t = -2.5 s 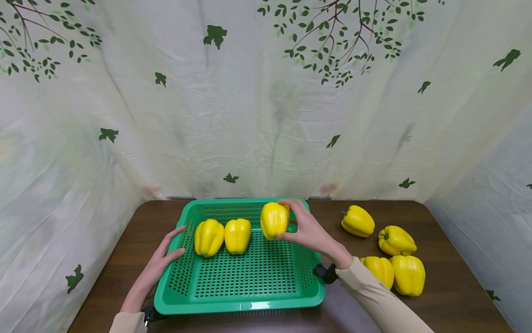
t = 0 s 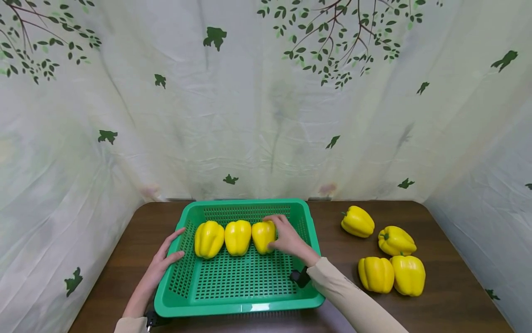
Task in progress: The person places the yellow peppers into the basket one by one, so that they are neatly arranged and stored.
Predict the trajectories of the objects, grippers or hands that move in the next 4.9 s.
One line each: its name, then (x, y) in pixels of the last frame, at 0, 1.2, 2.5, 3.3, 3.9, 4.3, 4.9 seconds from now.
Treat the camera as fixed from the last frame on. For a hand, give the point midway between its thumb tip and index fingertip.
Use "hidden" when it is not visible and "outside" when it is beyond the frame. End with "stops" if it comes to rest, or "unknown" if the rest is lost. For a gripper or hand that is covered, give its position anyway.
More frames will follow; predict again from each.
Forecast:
yellow bell pepper: (358, 221) (358, 221) (358, 221) (358, 221) (357, 221) (351, 223) (344, 226)
right hand: (258, 233) (280, 218) (326, 212) (348, 211) (351, 214) (347, 220) (341, 221)

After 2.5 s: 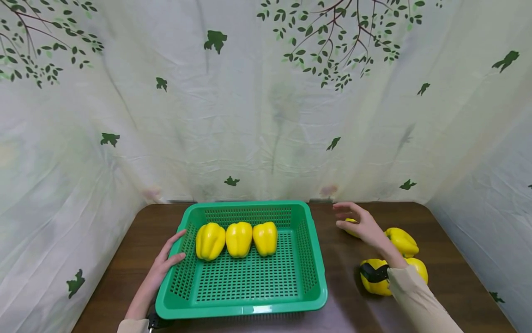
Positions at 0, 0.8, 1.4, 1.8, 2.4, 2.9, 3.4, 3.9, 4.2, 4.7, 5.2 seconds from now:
yellow bell pepper: (354, 225) (354, 225) (358, 223) (352, 224) (345, 228) (341, 226) (339, 226) (339, 221) (339, 220) (334, 215) (319, 216)
right hand: (327, 213) (349, 212) (353, 216) (348, 222) (343, 223) (338, 226) (335, 226) (336, 221) (335, 220) (330, 215) (316, 217)

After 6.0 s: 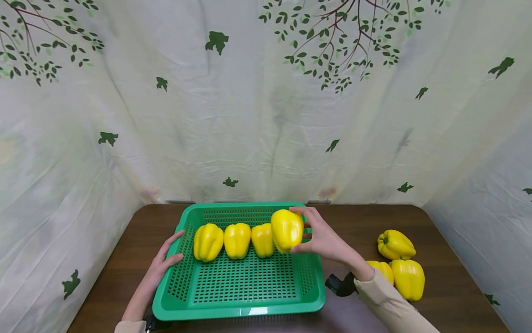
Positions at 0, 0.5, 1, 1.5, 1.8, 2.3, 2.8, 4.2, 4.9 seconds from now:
yellow bell pepper: (287, 230) (262, 239) (239, 247) (221, 261) (212, 266) (203, 276) (200, 281) stops
right hand: (283, 229) (257, 238) (234, 248) (216, 259) (207, 265) (197, 274) (194, 279) (202, 275) (220, 268)

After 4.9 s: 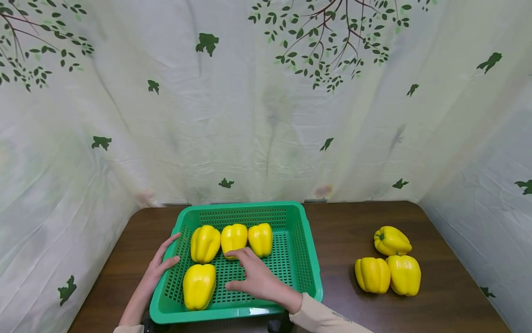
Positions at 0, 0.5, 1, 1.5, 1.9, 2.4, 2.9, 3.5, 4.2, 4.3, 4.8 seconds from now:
yellow bell pepper: (372, 275) (372, 275) (372, 275) (372, 275) (372, 275) (372, 275) (372, 275) (371, 274) (351, 265) stops
right hand: (217, 269) (243, 257) (268, 247) (294, 235) (316, 234) (340, 236) (350, 249) (348, 252) (332, 241) (331, 242) (333, 248)

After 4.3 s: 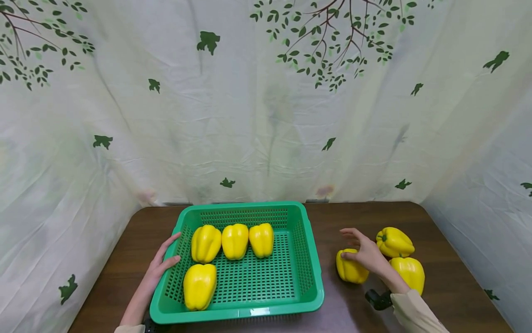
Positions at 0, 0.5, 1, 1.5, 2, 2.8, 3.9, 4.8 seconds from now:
yellow bell pepper: (352, 265) (351, 266) (350, 266) (350, 264) (344, 250) (330, 234) (289, 239) (262, 256)
right hand: (332, 242) (335, 249) (337, 263) (339, 263) (333, 249) (321, 232) (281, 237) (253, 255)

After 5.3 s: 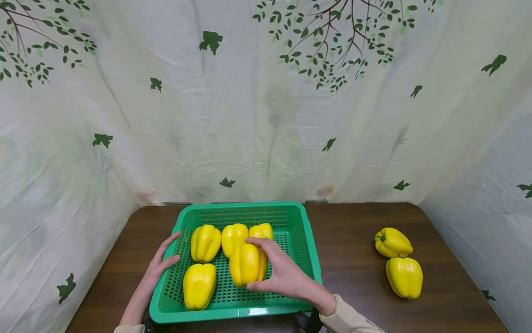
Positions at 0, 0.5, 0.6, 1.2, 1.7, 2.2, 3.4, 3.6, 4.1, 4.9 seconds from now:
yellow bell pepper: (248, 265) (237, 272) (235, 273) (230, 278) (230, 283) (230, 285) stops
right hand: (238, 261) (227, 269) (226, 270) (221, 277) (221, 281) (222, 283) (251, 262) (261, 255) (281, 246) (325, 230)

